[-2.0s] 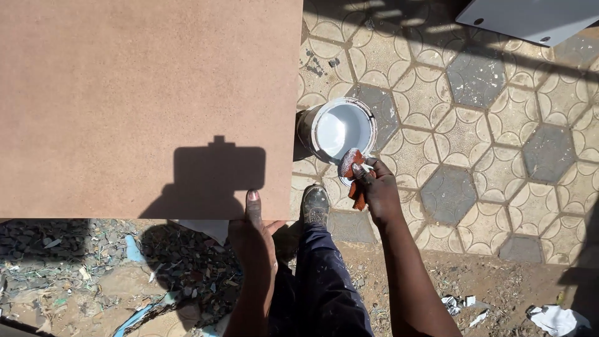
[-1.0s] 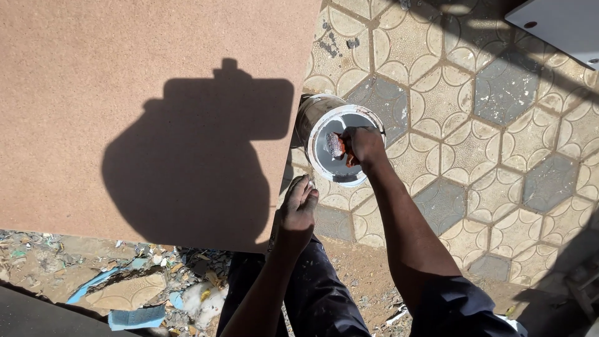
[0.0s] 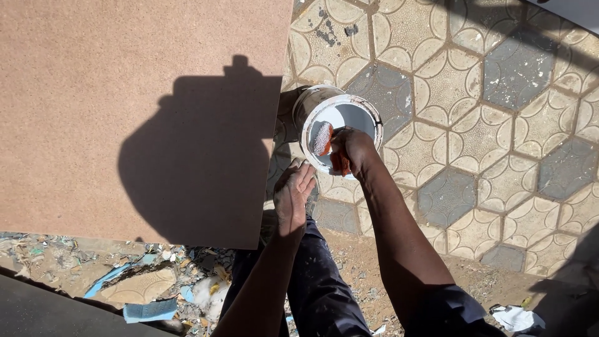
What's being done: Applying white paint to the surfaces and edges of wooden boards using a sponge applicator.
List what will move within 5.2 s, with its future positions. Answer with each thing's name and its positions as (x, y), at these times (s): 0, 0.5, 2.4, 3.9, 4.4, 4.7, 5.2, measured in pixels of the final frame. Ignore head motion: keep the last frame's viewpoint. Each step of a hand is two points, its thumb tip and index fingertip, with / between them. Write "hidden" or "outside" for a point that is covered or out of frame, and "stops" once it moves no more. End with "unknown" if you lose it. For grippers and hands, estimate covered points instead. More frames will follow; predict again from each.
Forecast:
orange sponge paint applicator: (328, 145) (354, 157) (265, 36) (277, 139) outside (270, 163) (306, 101)
left hand: (301, 173)/(301, 162) (308, 194)/(303, 182) (179, 73)/(164, 91) (142, 26)/(122, 58) outside outside outside
right hand: (329, 134)/(333, 145) (355, 148)/(346, 150) (296, 65)/(291, 51) (281, 159)/(289, 134) outside (272, 146)/(274, 143) (317, 92)/(288, 102)

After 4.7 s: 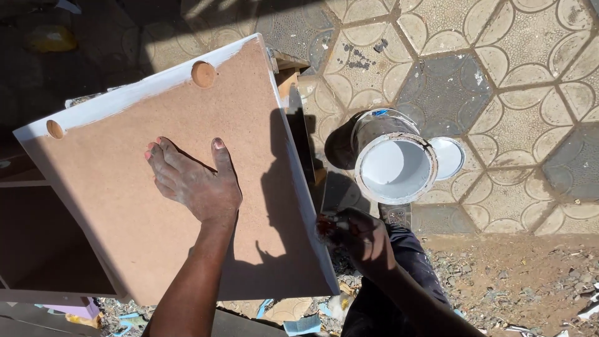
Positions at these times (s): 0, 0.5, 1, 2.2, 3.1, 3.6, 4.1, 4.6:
orange sponge paint applicator: (328, 227) (337, 176) (354, 234) (323, 66) (302, 168) (291, 218) (334, 140) (327, 195)
left hand: (219, 142)/(163, 140) (222, 141)/(166, 142) (237, 165)/(189, 161) (245, 168)/(196, 163) (242, 167)/(194, 164) stops
right hand: (325, 214)/(327, 209) (343, 165)/(323, 182) (356, 229)/(350, 225) (320, 61)/(329, 59) unknown

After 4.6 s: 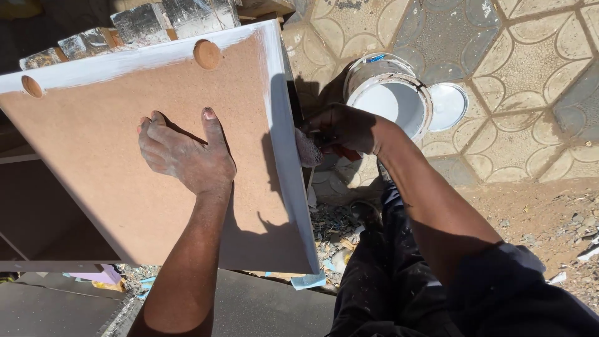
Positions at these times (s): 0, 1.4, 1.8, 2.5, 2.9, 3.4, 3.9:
orange sponge paint applicator: (313, 148) (287, 70) (312, 211) (336, 192) (330, 292) (388, 154) (374, 104)
left hand: (209, 113)/(159, 115) (203, 117)/(157, 118) (199, 117)/(162, 122) (249, 127)/(187, 116) (255, 129)/(195, 121) (383, 263)/(378, 252) (374, 233)/(368, 220)
right hand: (308, 142)/(299, 139) (290, 73)/(285, 66) (327, 203)/(301, 193) (336, 209)/(342, 190) (328, 285)/(334, 284) (393, 155)/(391, 144) (379, 108)/(377, 89)

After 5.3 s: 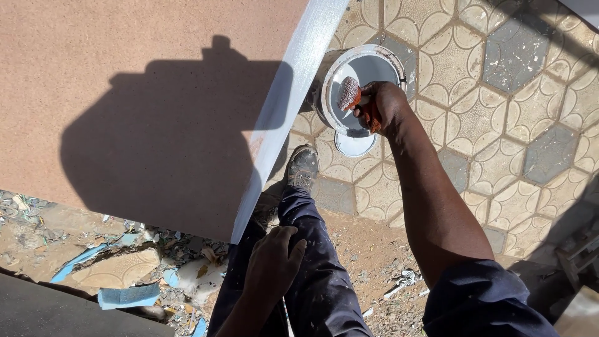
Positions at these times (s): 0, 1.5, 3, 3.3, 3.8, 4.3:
orange sponge paint applicator: (355, 99) (359, 127) (289, 153) (281, 192) (268, 206) outside
left hand: (305, 241)/(296, 229) (304, 246)/(297, 235) (280, 54)/(233, 77) (273, 60)/(225, 82) (269, 69)/(212, 67) (282, 56)/(229, 40)
right hand: (366, 96)/(362, 96) (370, 133)/(373, 133) (292, 159)/(300, 158) (277, 195)/(279, 183) (271, 215)/(275, 205) outside

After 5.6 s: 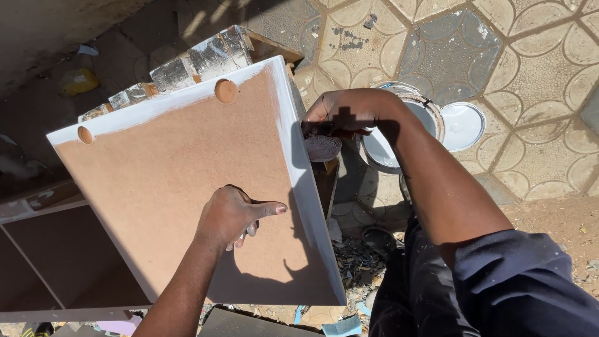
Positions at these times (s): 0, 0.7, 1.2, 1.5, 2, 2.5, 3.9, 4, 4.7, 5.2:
orange sponge paint applicator: (326, 144) (307, 91) (352, 253) (369, 299) (360, 221) (375, 217) (372, 275) (375, 223) (334, 285) (317, 229)
left hand: (284, 208)/(254, 230) (285, 207)/(252, 232) (284, 208)/(257, 229) (284, 209)/(257, 228) (282, 213)/(263, 235) (280, 220)/(275, 238) (297, 211)/(272, 233) (292, 208)/(273, 229) (284, 206)/(264, 227) (273, 209)/(267, 228)
right hand: (319, 128)/(306, 128) (299, 92)/(283, 83) (354, 242)/(342, 241) (370, 286)/(360, 272) (365, 220)/(351, 224) (376, 211)/(359, 212) (402, 275)/(369, 257) (399, 240)/(384, 205) (341, 285)/(341, 277) (328, 239)/(313, 229)

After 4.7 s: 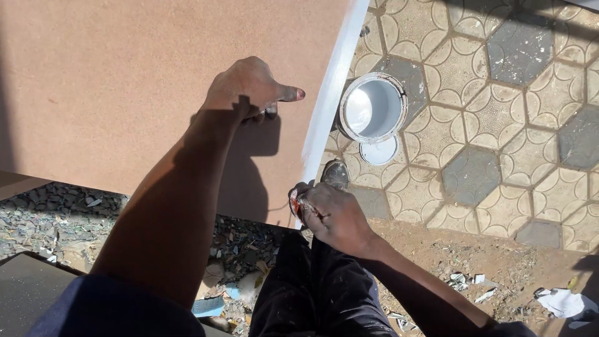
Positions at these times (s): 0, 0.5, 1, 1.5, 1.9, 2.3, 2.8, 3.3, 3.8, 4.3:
orange sponge paint applicator: (298, 201) (318, 135) outside outside (306, 173) (292, 270) (255, 268) (366, 166) (387, 142) (361, 101)
square wooden board with hinge holes: (173, 94) (173, 94) (173, 94) (173, 94) (173, 94) (173, 94) (204, 84) (176, 116) (218, 116) (218, 116)
left hand: (305, 95)/(268, 109) (299, 89)/(275, 109) (306, 85)/(273, 109) (305, 87)/(269, 108) (302, 94)/(265, 105) (203, 141)/(213, 156) (147, 191)/(151, 191) (284, 189)/(289, 184) (326, 147)/(329, 143) (353, 139)/(352, 141)
right hand: (306, 202)/(308, 196) (324, 147)/(313, 134) outside outside (310, 178)/(308, 160) (308, 256)/(305, 264) (258, 246)/(279, 222) (377, 144)/(370, 125) (392, 139)/(393, 136) (362, 102)/(365, 96)

